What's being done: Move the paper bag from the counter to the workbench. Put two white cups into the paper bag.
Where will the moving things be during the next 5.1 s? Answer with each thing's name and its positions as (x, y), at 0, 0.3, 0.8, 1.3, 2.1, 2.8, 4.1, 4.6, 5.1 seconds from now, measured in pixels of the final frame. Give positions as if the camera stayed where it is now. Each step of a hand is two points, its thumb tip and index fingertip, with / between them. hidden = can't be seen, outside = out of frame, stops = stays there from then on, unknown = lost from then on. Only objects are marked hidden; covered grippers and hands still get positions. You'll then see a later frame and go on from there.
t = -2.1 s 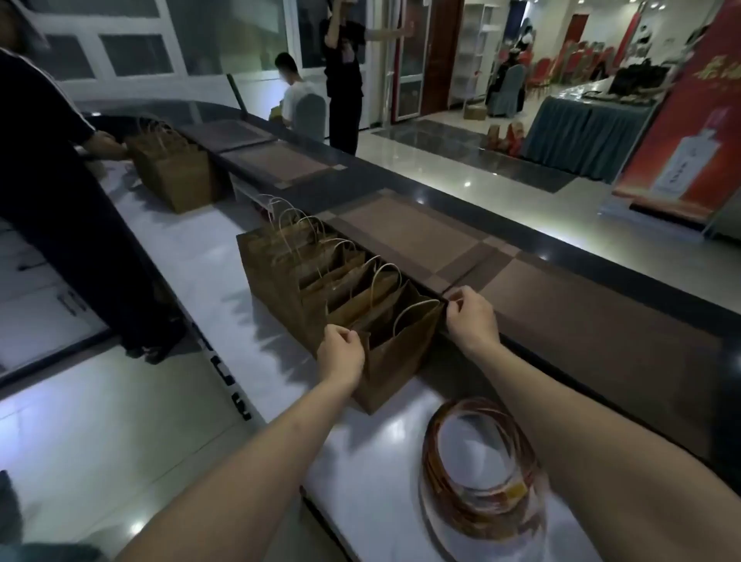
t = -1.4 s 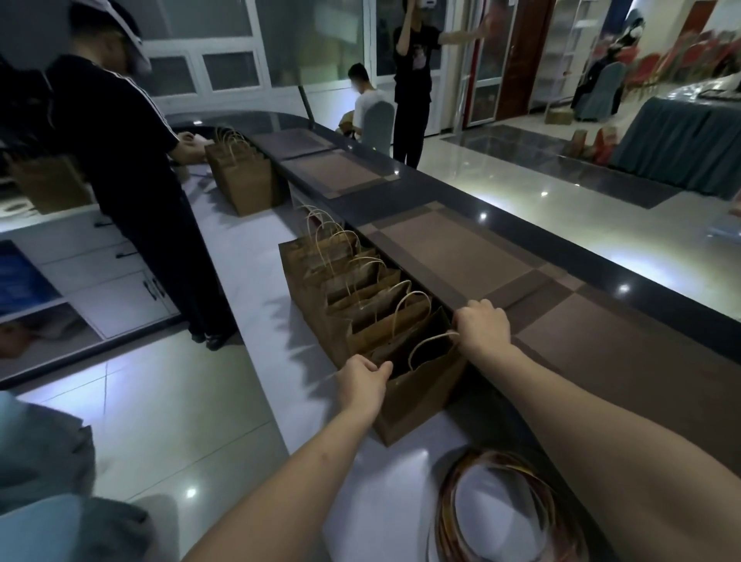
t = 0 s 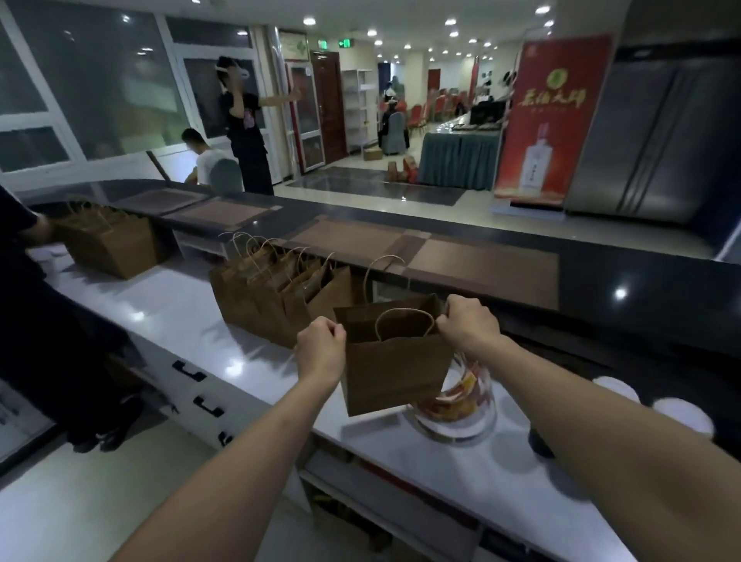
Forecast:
brown paper bag: (391, 359) (454, 408) (630, 512) outside outside outside stops
left hand: (335, 324)/(339, 332) (390, 352)/(392, 362) (539, 415)/(545, 438) (677, 485)/(682, 501) (728, 512)/outside outside outside/(734, 461) outside/(738, 460) outside/(739, 461)
right hand: (443, 315)/(445, 316) (517, 367)/(522, 369) (735, 493)/outside outside outside outside outside outside outside

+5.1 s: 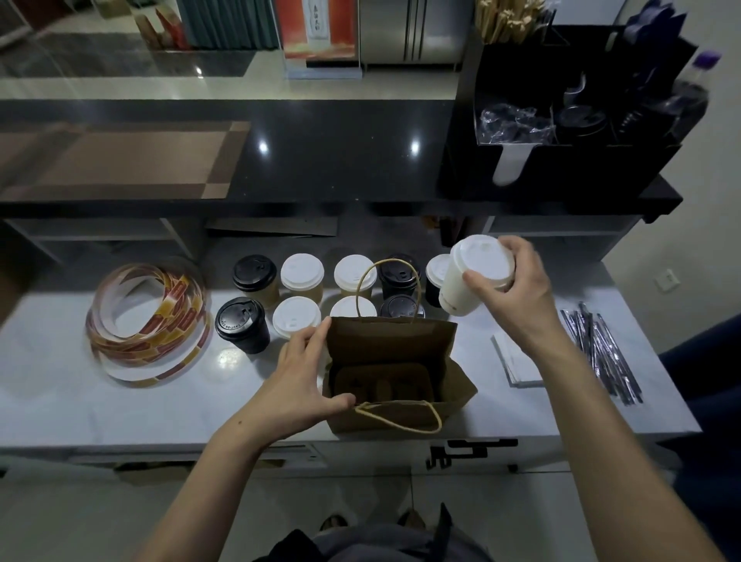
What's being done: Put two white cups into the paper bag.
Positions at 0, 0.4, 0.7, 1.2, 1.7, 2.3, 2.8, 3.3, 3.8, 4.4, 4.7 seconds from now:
brown paper bag: (393, 379) (392, 377) (391, 378) (392, 380) (396, 398) (392, 390) (388, 379) (390, 379) (392, 384) (394, 374) (395, 372)
white cup with white lid: (475, 273) (445, 260) (433, 260) (398, 288) (370, 362) (352, 373) (347, 378) (345, 373) (354, 381) stops
left hand: (357, 396)/(330, 313) (361, 405)/(325, 310) (360, 405)/(324, 309) (360, 403)/(326, 309) (360, 405)/(327, 309) (359, 410)/(327, 311) (359, 406)/(328, 311) (361, 382)/(329, 309) (364, 398)/(329, 311) (364, 406)/(329, 311) (364, 406)/(329, 311)
right hand: (466, 275)/(499, 242) (446, 270)/(469, 218) (439, 278)/(462, 216) (404, 305)/(418, 238) (376, 385)/(369, 325) (360, 396)/(355, 346) (358, 402)/(353, 355) (354, 397)/(353, 357) (377, 355)/(368, 333) (454, 265)/(448, 268) (439, 279)/(457, 262)

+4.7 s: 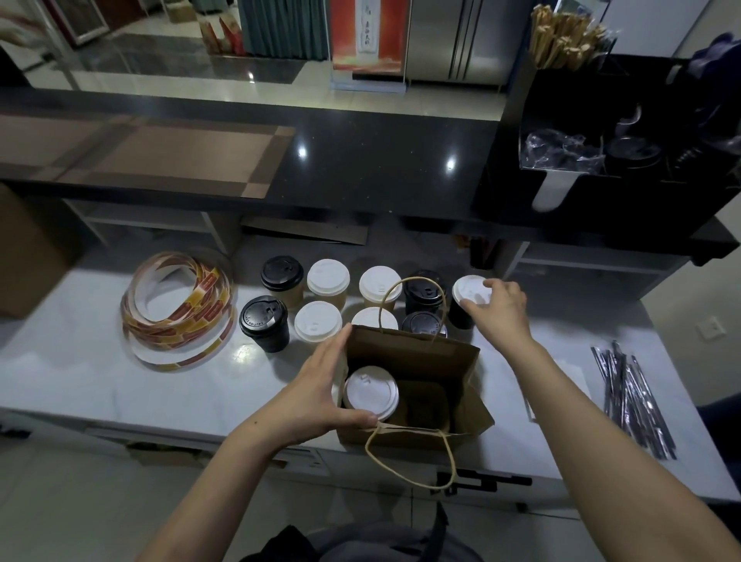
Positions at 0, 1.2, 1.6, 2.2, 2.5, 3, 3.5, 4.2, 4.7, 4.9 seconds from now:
brown paper bag: (412, 390) (411, 393) (410, 394) (407, 408) (407, 410) (406, 407) (406, 397) stops
black cup with white lid: (468, 299) (487, 289) (510, 279) (437, 361) (426, 378) (425, 382) (420, 396) stops
right hand: (466, 300)/(486, 284) (472, 294)/(510, 268) (505, 284)/(536, 242) (431, 381)/(436, 316) (425, 405)/(419, 337) (434, 401)/(425, 351) (440, 404)/(427, 369) (442, 401)/(432, 372) (437, 405)/(431, 368) (430, 410)/(430, 366)

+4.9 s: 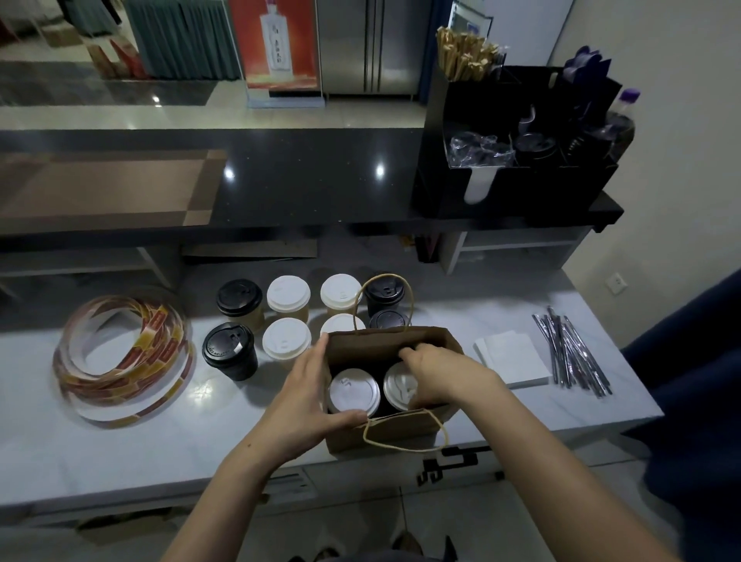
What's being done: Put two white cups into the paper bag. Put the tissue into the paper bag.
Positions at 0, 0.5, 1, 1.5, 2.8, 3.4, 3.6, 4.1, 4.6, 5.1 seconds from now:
white paper tissues: (512, 358) (512, 358) (512, 358) (512, 358) (512, 358) (520, 356) (521, 356) (527, 353) (535, 330) (534, 328)
left hand: (366, 413)/(325, 327) (333, 362)/(323, 326) (442, 306)/(447, 283) (540, 311)/(538, 298) (494, 361)/(488, 357) (494, 356)/(493, 352) (496, 356)/(497, 355) (502, 353)/(508, 357) (518, 325)/(526, 326) (507, 326)/(514, 326)
right hand: (411, 398)/(403, 358) (424, 334)/(424, 332) (509, 316)/(503, 313) (557, 317)/(549, 313) (531, 348)/(529, 333) (532, 351)/(529, 337) (532, 351)/(529, 337) (533, 348)/(531, 335) (542, 332)/(534, 323) (523, 359)/(531, 343)

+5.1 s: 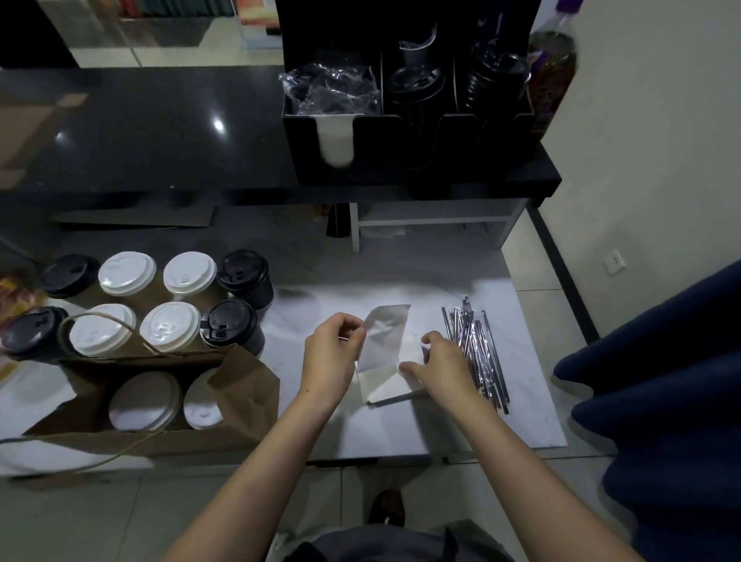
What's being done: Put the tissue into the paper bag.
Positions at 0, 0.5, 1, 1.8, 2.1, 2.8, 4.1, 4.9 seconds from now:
white paper tissues: (383, 337) (373, 338) (371, 341) (367, 342) (365, 344) (362, 345) (348, 357) (328, 328)
left hand: (360, 329)/(366, 330) (348, 326)/(352, 329) (347, 329)/(352, 333) (345, 329)/(349, 332) (343, 330)/(347, 332) (338, 329)/(343, 332) (328, 353)/(348, 351) (322, 317)/(339, 318)
right hand: (402, 365)/(422, 344) (410, 371)/(424, 350) (418, 363)/(434, 374) (410, 368)/(420, 357) (399, 389)/(399, 373) (405, 376)/(403, 377) (384, 363)/(364, 342) (386, 316)/(389, 301)

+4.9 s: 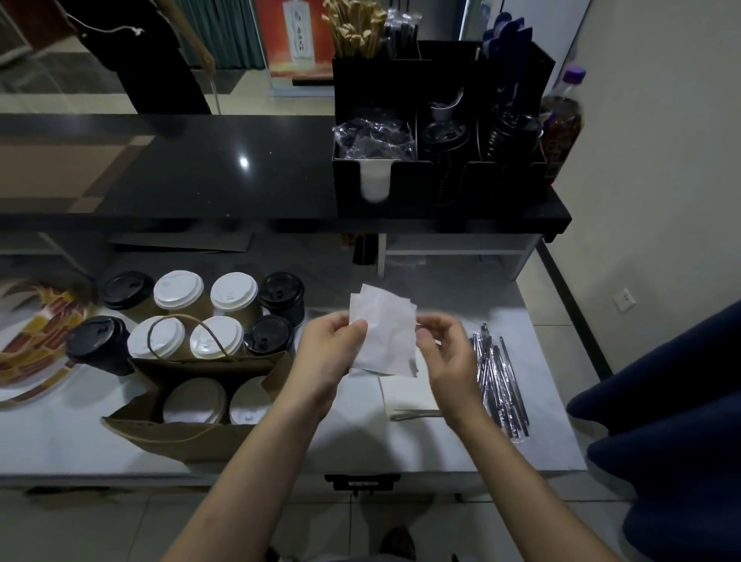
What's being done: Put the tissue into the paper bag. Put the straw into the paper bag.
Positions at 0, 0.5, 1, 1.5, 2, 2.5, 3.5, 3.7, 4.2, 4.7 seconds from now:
brown paper bag: (206, 410) (206, 410) (206, 410) (191, 434) (192, 433) (201, 417) (214, 411) stops
white paper tissues: (383, 331) (276, 294) (147, 333) (158, 377) (169, 388) (186, 406) (215, 403) stops
left hand: (365, 329)/(379, 331) (253, 286)/(266, 272) (114, 320)/(122, 305) (155, 396)/(164, 367) (166, 426)/(156, 328) (164, 429)/(153, 327) (218, 295)/(227, 272) (321, 291)/(331, 267) (422, 350)/(434, 342) (422, 391)/(427, 387)
right hand: (419, 332)/(421, 319) (313, 293)/(324, 269) (212, 325)/(210, 305) (212, 370)/(204, 364) (208, 375)/(211, 367) (223, 394)/(246, 378) (337, 318)/(334, 315) (402, 322)/(399, 319) (481, 357)/(477, 350) (468, 374)/(482, 373)

